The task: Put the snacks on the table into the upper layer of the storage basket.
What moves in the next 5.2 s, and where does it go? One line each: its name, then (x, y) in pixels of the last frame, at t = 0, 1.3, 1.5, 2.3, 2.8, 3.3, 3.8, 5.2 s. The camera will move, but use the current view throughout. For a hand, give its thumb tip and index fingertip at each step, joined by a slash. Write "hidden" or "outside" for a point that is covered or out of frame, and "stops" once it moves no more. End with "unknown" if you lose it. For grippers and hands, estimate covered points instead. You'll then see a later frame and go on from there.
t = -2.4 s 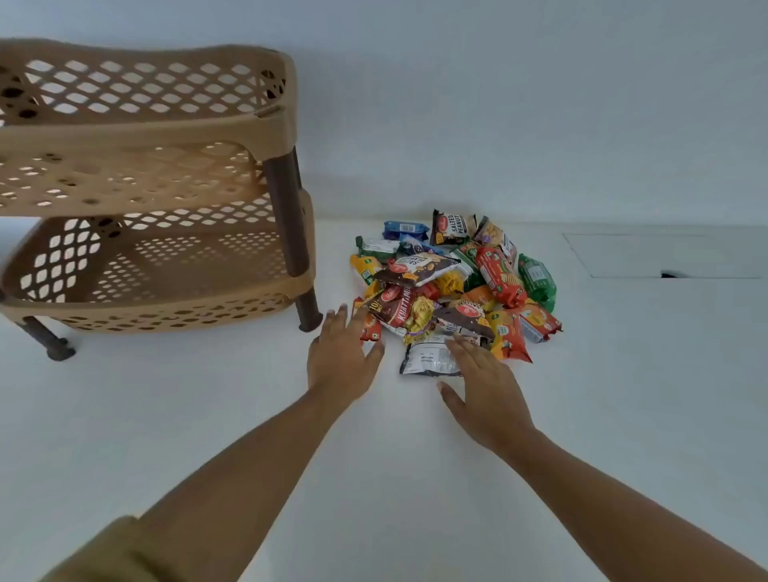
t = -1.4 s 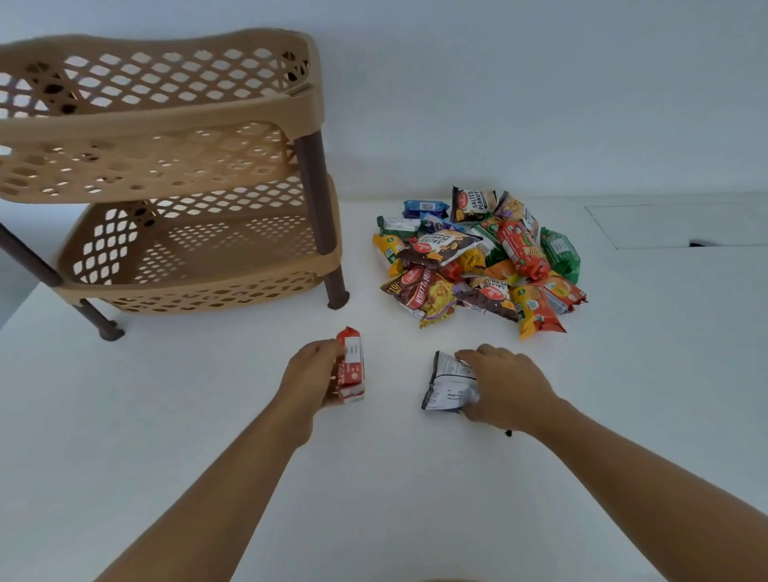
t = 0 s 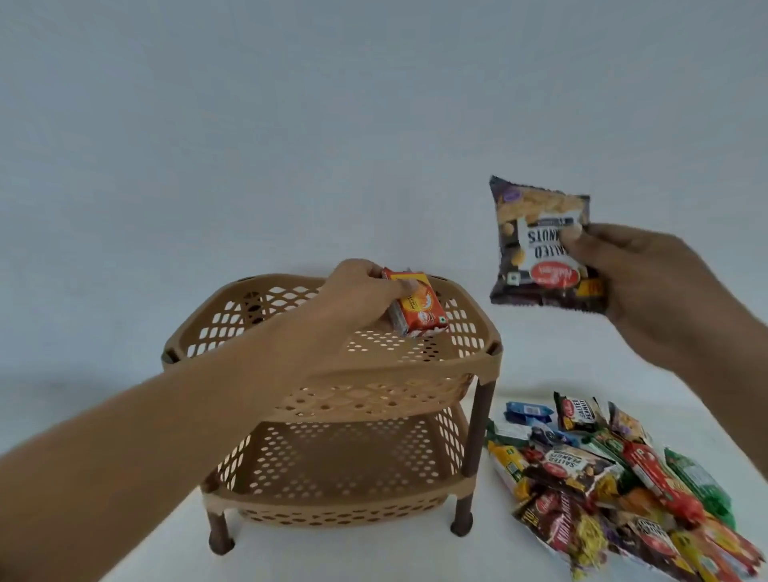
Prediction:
small red-orange biscuit pack: (415, 304) (421, 366) (422, 362) (422, 372) stops
salted peanuts packet: (546, 246) (414, 334) stops
left hand: (418, 281)/(400, 285) (416, 357)/(405, 357) (412, 353)/(400, 348) (396, 304)/(373, 292) (445, 282)/(423, 251) outside/(537, 569) (592, 559)/(559, 568) (553, 535)/(555, 536)
right hand: (563, 237)/(552, 238) (415, 321)/(408, 316) (412, 322)/(406, 319) (408, 276)/(411, 294) (516, 262)/(488, 274) (692, 511)/(688, 492) (708, 571)/(711, 546) (656, 561)/(646, 538)

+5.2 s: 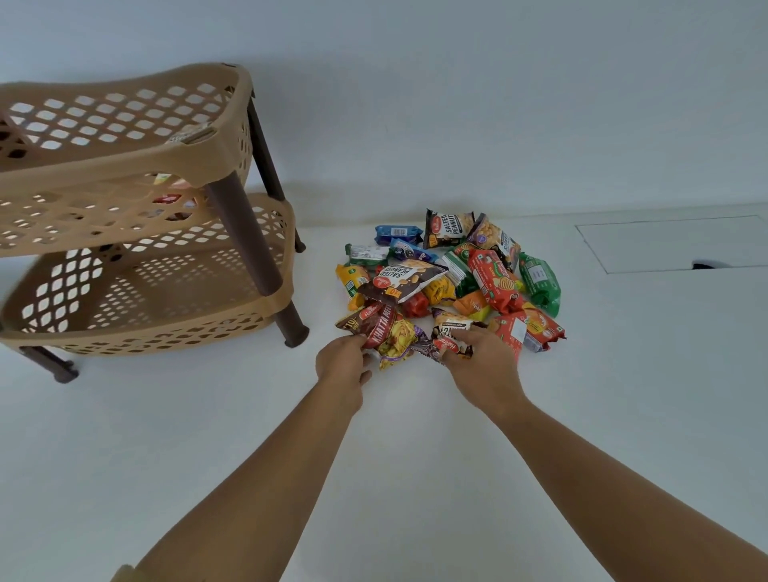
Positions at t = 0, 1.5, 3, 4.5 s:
maroon Khatta Meetha snack packet: (384, 330) (33, 376) (88, 175) (80, 183)
salted peanuts packet: (452, 336) (300, 351) (97, 104) (142, 151)
left hand: (363, 338)/(366, 338) outside/(45, 329) (64, 184)/(83, 157) (68, 204)/(89, 164)
right hand: (445, 348)/(451, 331) (221, 319)/(257, 318) (24, 62)/(29, 43) (79, 197)/(94, 152)

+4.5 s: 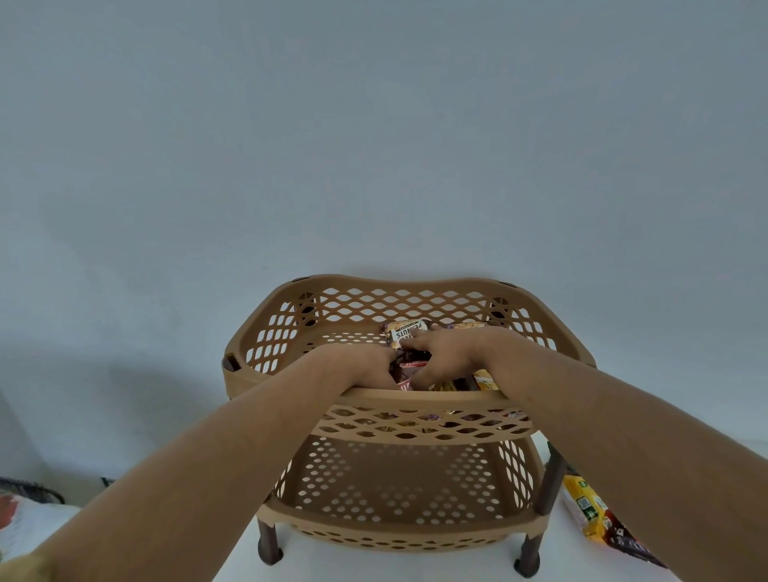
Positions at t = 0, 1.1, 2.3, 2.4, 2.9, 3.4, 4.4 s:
maroon Khatta Meetha snack packet: (410, 374) (430, 378) stops
left hand: (404, 395)/(401, 352) (415, 360)/(404, 301) outside outside outside outside outside
right hand: (406, 387)/(398, 340) (411, 323)/(414, 288) outside outside outside outside outside

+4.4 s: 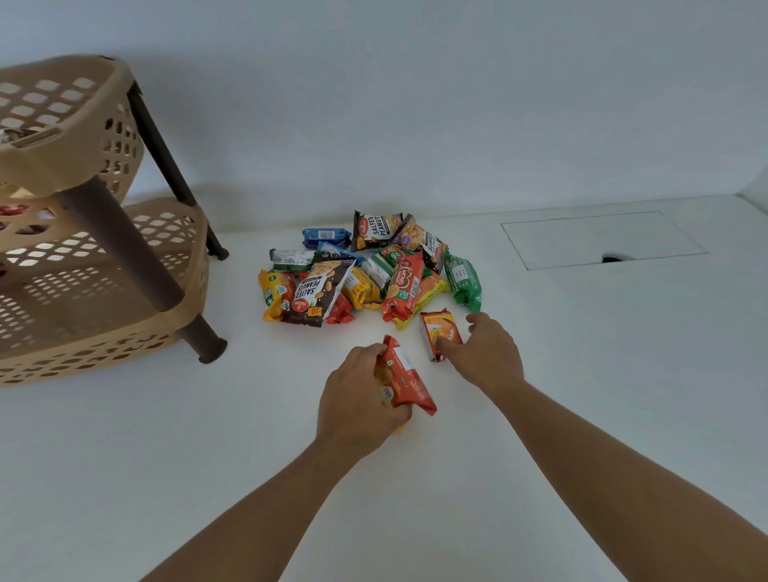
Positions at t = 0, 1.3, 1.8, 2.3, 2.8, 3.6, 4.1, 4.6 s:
red and yellow biscuit pack: (403, 379) outside outside outside outside outside outside outside
small red-orange biscuit pack: (440, 332) outside hidden outside outside outside outside outside
left hand: (414, 399)/(381, 341) outside outside outside outside outside outside outside
right hand: (435, 336)/(470, 315) outside unknown

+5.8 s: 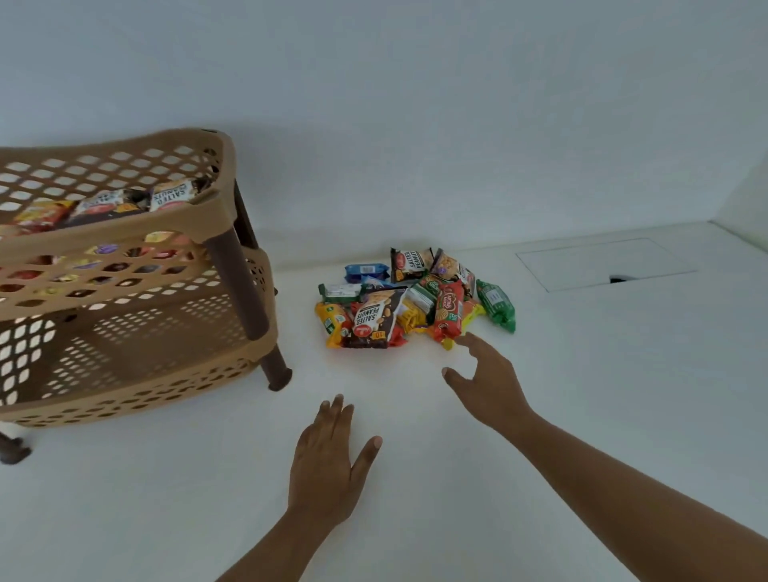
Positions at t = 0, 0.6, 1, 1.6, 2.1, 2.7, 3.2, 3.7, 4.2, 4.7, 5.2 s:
long red biscuit pack: (449, 310) (451, 305) (436, 327) (446, 342) (450, 353) (367, 365) outside outside outside outside outside
salted peanuts packet: (373, 318) (373, 318) (373, 318) (380, 315) (382, 308) (244, 382) outside outside outside outside outside
left hand: (373, 435)/(346, 396) (379, 439)/(351, 397) (379, 436)/(350, 398) (394, 306)/(362, 308) (394, 316)/(369, 292) (209, 354)/(255, 354) outside outside outside outside outside
right hand: (444, 371)/(456, 339) (438, 312)/(449, 315) (431, 309)/(443, 321) (447, 324)/(447, 334) (451, 334)/(440, 343) (372, 332)/(348, 342) outside outside outside outside outside

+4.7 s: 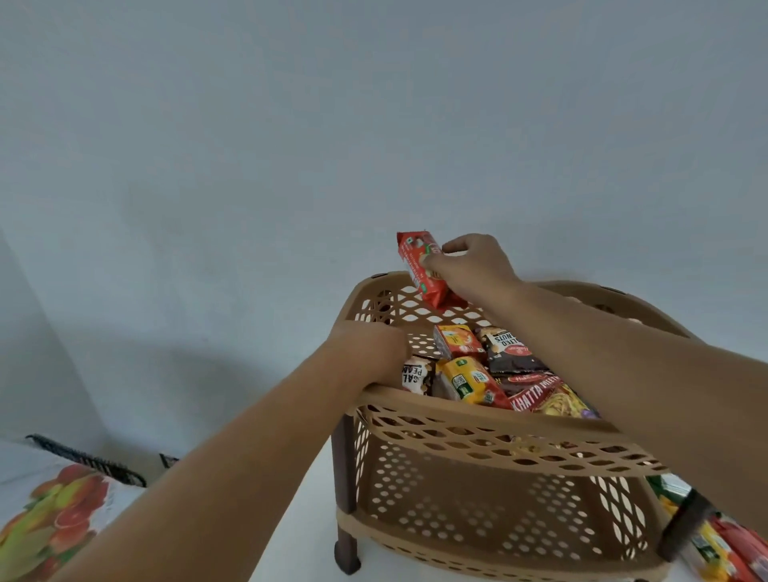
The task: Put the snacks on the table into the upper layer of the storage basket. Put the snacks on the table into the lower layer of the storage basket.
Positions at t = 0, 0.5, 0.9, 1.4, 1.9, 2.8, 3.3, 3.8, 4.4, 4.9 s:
long red biscuit pack: (428, 270) (418, 340) (417, 345) (410, 336) stops
left hand: (403, 387)/(405, 358) (415, 391)/(405, 365) (425, 390)/(400, 361) (423, 389)/(399, 363) (434, 377)/(403, 342) (424, 280)/(395, 263) outside outside outside outside
right hand: (423, 253)/(442, 247) (401, 314)/(421, 319) (408, 323)/(399, 324) (404, 331)/(411, 326) (399, 313)/(418, 311) (465, 289)/(475, 254) outside outside outside (759, 563)/(752, 528)

